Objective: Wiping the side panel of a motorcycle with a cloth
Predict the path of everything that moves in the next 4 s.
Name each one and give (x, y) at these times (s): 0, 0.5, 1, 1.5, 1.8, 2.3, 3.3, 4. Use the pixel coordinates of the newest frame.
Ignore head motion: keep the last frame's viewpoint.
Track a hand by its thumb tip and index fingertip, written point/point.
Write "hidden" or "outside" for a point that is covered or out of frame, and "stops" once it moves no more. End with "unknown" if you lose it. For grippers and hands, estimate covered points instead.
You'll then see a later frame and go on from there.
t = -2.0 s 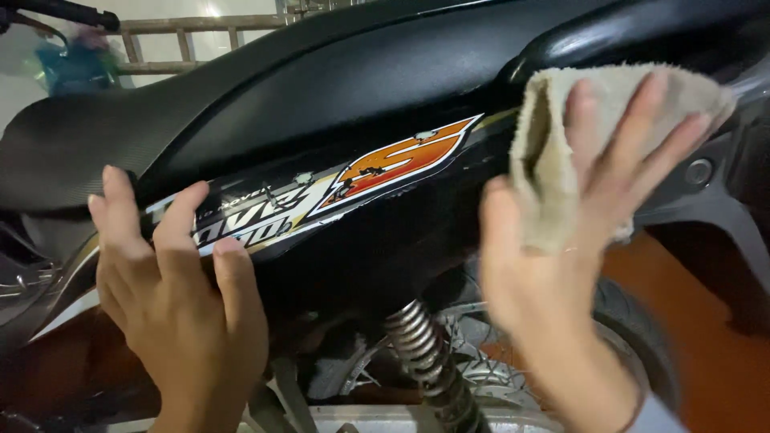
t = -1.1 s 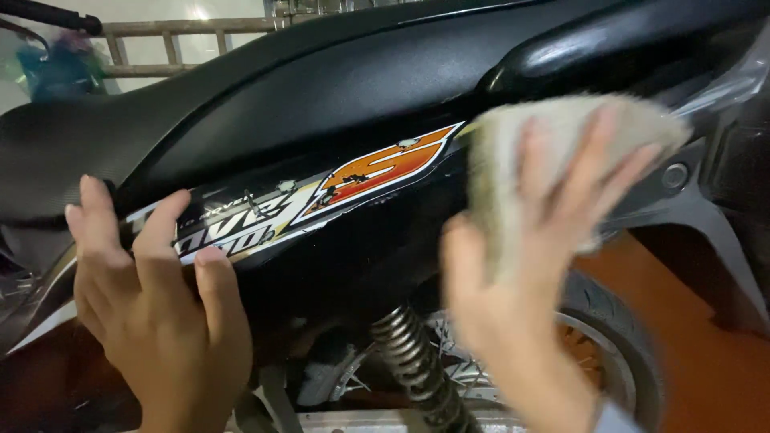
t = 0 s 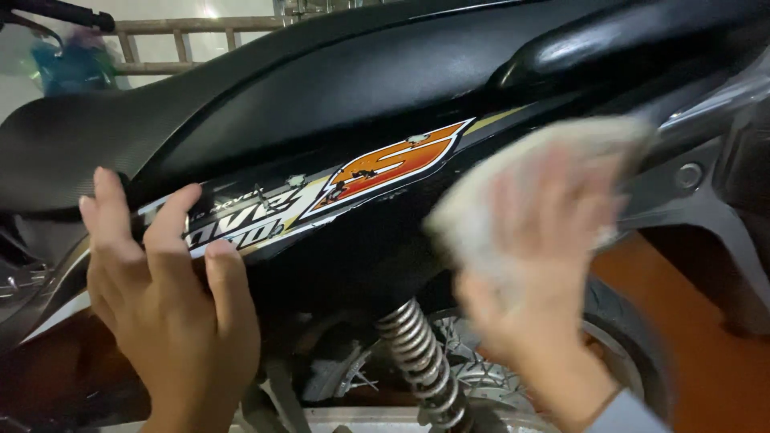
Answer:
folded beige cloth: (535, 192) (617, 151) (623, 144) (566, 178) (628, 144) (597, 155) (461, 205) (637, 146)
right hand: (462, 267)/(488, 185) (502, 195)/(582, 110) (518, 174)/(614, 98) (457, 218)/(550, 142) (514, 196)/(598, 118) (506, 175)/(567, 115) (401, 284)/(429, 180) (520, 205)/(618, 89)

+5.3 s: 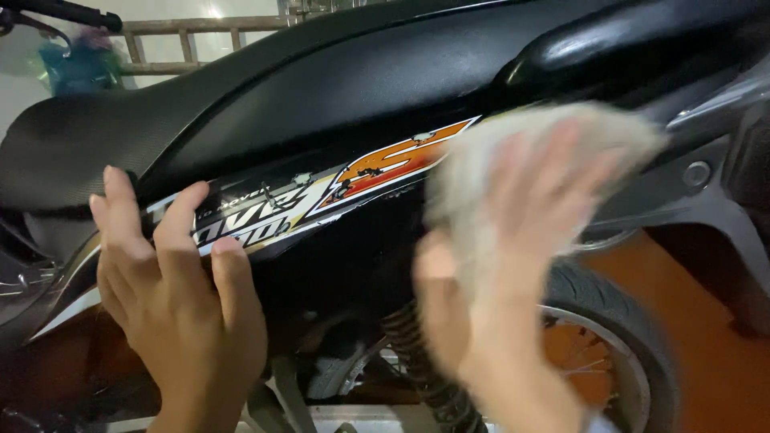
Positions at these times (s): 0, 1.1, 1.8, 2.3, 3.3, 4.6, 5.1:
folded beige cloth: (532, 180) (527, 179) (451, 206) (433, 228) (566, 164) (570, 167) (442, 178)
right hand: (434, 256)/(499, 154) (456, 264)/(473, 161) (411, 235)/(439, 173) (382, 296)/(403, 200) (471, 233)/(518, 146) (484, 228)/(530, 142) (392, 231)/(425, 90)

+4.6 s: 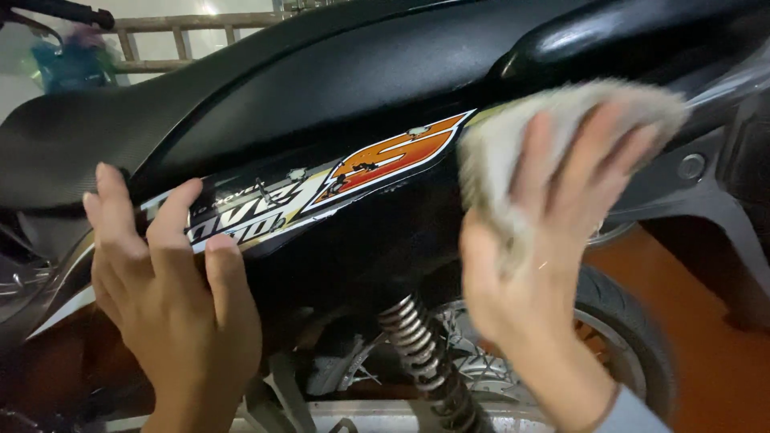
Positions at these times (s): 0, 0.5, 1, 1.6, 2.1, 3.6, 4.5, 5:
folded beige cloth: (563, 159) (437, 172) (117, 201) (226, 246) (213, 257) (202, 275) (200, 301) (196, 257)
right hand: (479, 220)/(524, 134) (388, 225)/(420, 84) (498, 182)/(516, 97) (428, 262)/(483, 121) (495, 165)/(515, 149) (454, 212)/(491, 136) (430, 277)/(441, 134) (428, 284)/(441, 134)

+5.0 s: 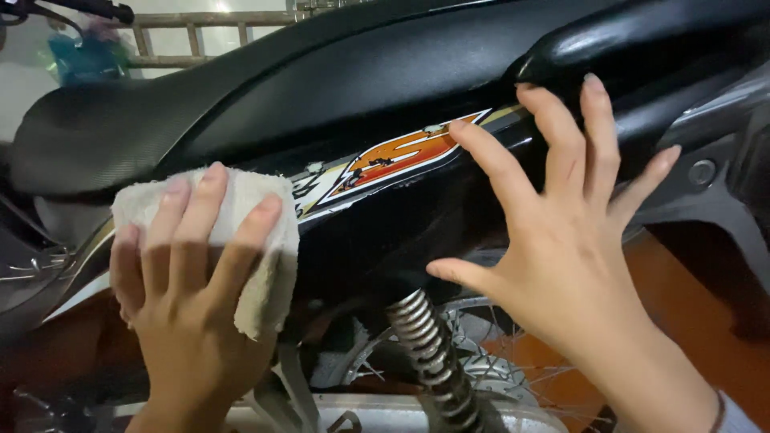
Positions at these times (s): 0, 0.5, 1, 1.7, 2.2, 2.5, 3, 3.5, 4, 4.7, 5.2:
folded beige cloth: (211, 247) (189, 295) (193, 310) (210, 249) (190, 307) (202, 265) (187, 309) (203, 264) (214, 251) (213, 250) (199, 275)
left hand: (280, 271)/(275, 219) (266, 309)/(246, 263) (267, 324)/(251, 281) (288, 281)/(274, 229) (273, 316)/(256, 273) (276, 293)/(263, 248) (262, 315)/(243, 278) (275, 287)/(263, 231) (289, 282)/(274, 233) (282, 285)/(269, 224) (269, 292)/(253, 249)
right hand: (438, 281)/(457, 131) (440, 276)/(472, 120) (438, 276)/(469, 125) (439, 275)/(471, 123) (438, 276)/(473, 123) (441, 275)/(470, 125) stops

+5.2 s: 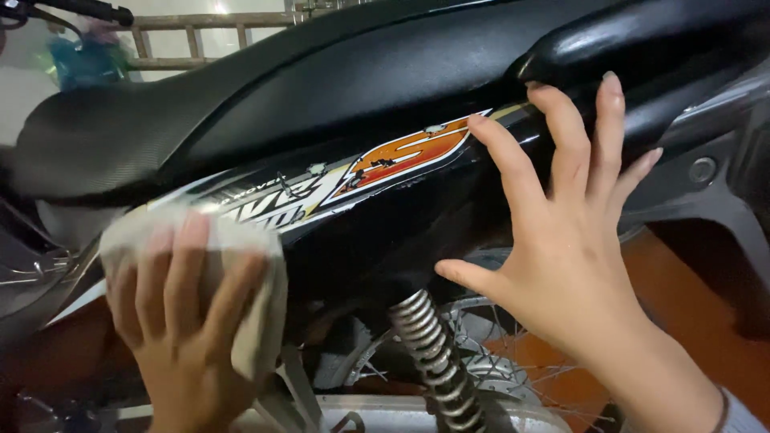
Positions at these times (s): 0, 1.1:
folded beige cloth: (199, 283) (208, 252)
left hand: (271, 298)/(254, 255) (282, 272)/(271, 229)

